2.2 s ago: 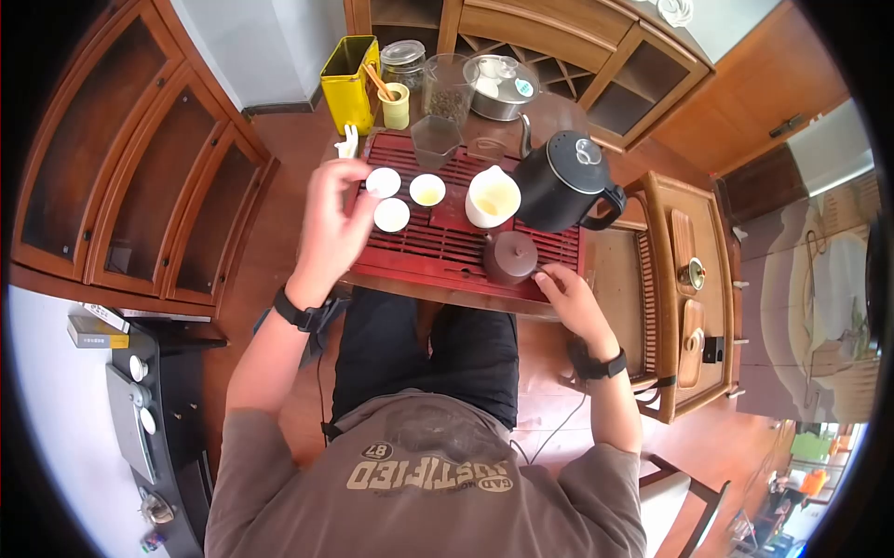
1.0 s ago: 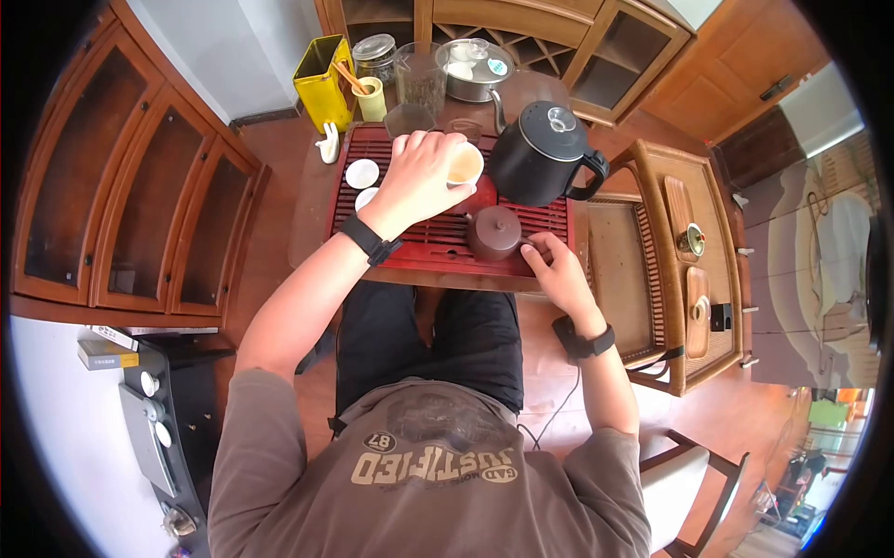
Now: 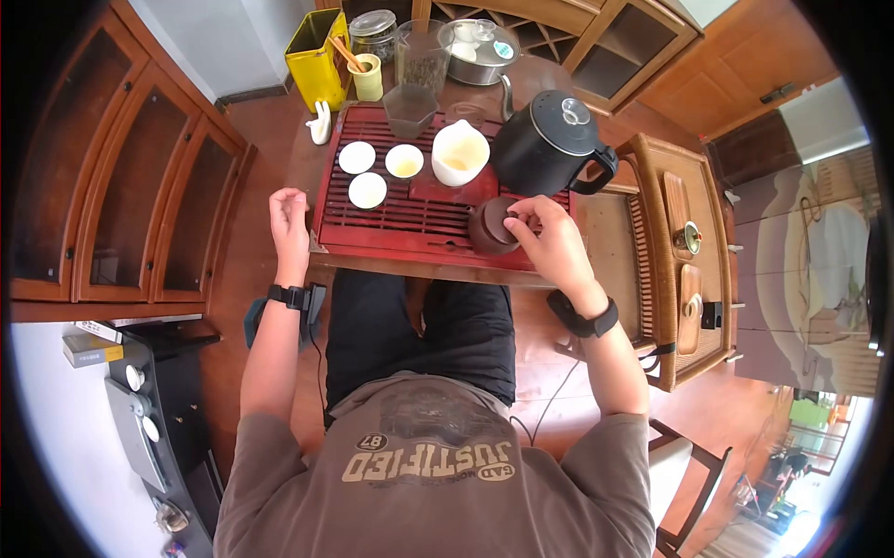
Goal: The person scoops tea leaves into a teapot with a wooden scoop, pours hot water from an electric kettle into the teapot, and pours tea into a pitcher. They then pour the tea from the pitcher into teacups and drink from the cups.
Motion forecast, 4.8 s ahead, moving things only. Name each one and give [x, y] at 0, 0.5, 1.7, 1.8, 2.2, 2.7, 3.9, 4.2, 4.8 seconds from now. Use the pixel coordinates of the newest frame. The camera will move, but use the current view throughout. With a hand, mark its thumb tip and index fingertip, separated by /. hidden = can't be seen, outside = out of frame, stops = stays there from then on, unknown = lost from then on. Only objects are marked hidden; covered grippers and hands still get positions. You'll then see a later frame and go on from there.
brown clay teapot lid: [503, 218] [540, 210] [545, 226] stops
thin bamboo tea pick: hidden hidden hidden hidden hidden [346, 53] [344, 3] [344, 26] hidden
left hand: [299, 195]/[298, 193] [301, 199]/[301, 196] [301, 199]/[301, 199] [298, 196]/[303, 201] [269, 97]/[276, 112] [328, 45]/[336, 37] outside [311, 2]/[317, 5] [354, 45]/[348, 35]
right hand: [511, 224]/[516, 214] [553, 210]/[542, 205] [558, 217]/[566, 223] [568, 212]/[575, 229] [597, 219]/[583, 228] [591, 225]/[593, 209] [589, 207]/[596, 183] [567, 176]/[573, 148] [576, 191]/[580, 167]

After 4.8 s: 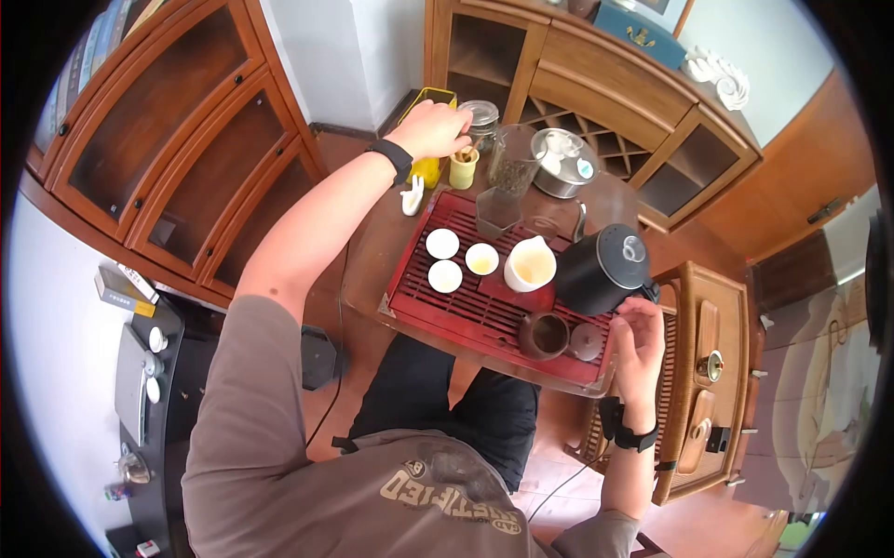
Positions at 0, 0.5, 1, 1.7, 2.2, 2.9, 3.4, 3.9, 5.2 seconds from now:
wooden tea scoop: [465, 152] [470, 153] [478, 130] [542, 113] [534, 113] [516, 155] [525, 148] [532, 143] [541, 145]
left hand: [463, 139]/[460, 128] [464, 149]/[460, 145] [452, 95]/[452, 96] [469, 109]/[473, 90] [335, 233]/[336, 227] [363, 245]/[360, 236] [364, 245]/[361, 238] [366, 246]/[363, 238] [372, 247]/[367, 241]
right hand: [618, 322]/[626, 303] [615, 321]/[624, 304] [607, 287]/[612, 262] [541, 99]/[546, 109] [552, 85]/[547, 102] [520, 136]/[525, 148] [543, 132]/[539, 142] [560, 135]/[550, 142] [572, 139]/[565, 145]

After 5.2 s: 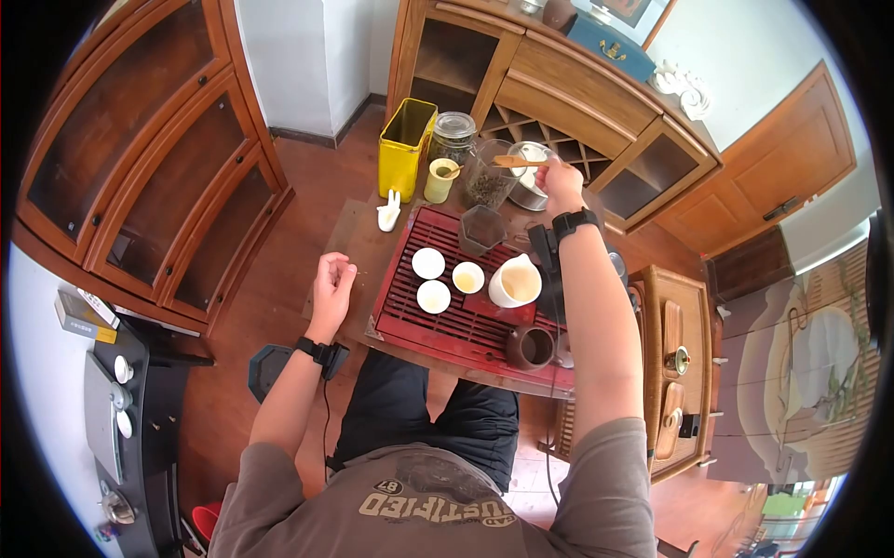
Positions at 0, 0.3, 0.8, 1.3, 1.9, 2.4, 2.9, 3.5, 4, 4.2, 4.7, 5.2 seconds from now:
wooden tea scoop: [521, 162] [509, 168] [503, 176] [506, 170] [518, 162] [524, 155] [539, 140] [595, 297] [575, 353] [573, 354] [583, 352] [607, 319]
right hand: [552, 157]/[544, 161] [518, 150]/[522, 157] [517, 154]/[522, 166] [521, 152]/[518, 164] [547, 160]/[537, 164] [559, 162]/[549, 163] [580, 158]/[571, 159] [643, 318]/[629, 319] [619, 361]/[605, 361] [619, 358]/[606, 358] [627, 361]/[616, 355] [664, 344]/[647, 331]

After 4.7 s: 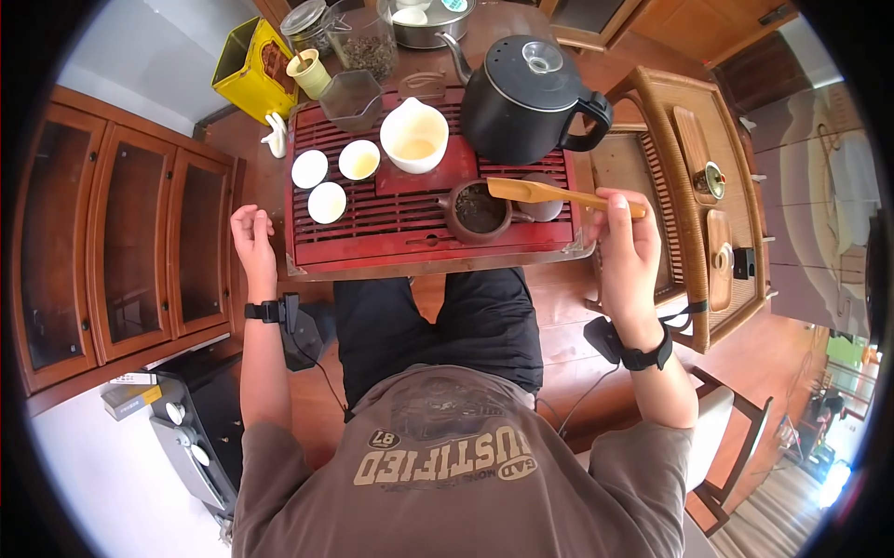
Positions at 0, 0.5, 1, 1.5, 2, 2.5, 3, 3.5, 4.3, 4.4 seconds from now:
wooden tea scoop: [559, 195] [566, 139] outside [339, 34] [339, 34] [339, 34] [339, 34] [346, 38] [268, 37] [276, 50]
right hand: [617, 197]/[598, 191] [665, 159]/[627, 141] outside outside [615, 179]/[592, 172] [554, 212]/[550, 195] [555, 228]/[549, 214] [586, 258]/[580, 245] [566, 251]/[560, 239] [565, 251]/[558, 239]

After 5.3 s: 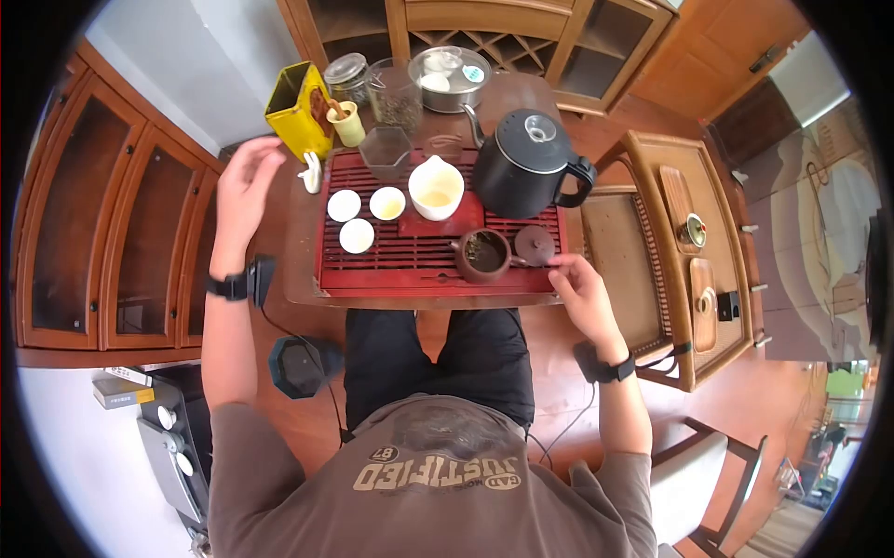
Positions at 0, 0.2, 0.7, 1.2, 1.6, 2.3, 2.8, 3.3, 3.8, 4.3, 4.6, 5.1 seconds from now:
black gooseneck electric kettle: [522, 163] [522, 163] [522, 163] [522, 163] [525, 164] [617, 171] [617, 273] [597, 277] [601, 278] stops
left hand: [274, 155]/[277, 142] [256, 206]/[257, 198] [291, 238]/[288, 233] [296, 239]/[291, 234] stops
right hand: [553, 274]/[551, 263] [550, 258]/[551, 244] [543, 252]/[544, 239] [610, 188]/[600, 184] [600, 147]/[586, 190] [706, 159]/[698, 200] [704, 241]/[697, 277] [679, 239]/[672, 270] [682, 245]/[678, 273] [686, 248]/[682, 279] stops

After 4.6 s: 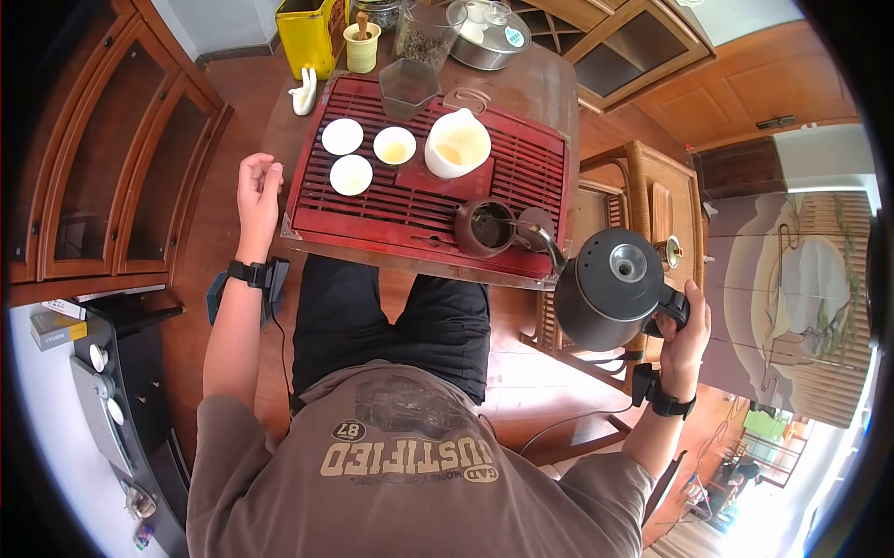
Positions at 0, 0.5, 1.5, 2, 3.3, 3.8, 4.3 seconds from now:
black gooseneck electric kettle: [609, 289] [609, 290] [611, 292] [612, 293] [619, 105] [582, 120] [557, 138]

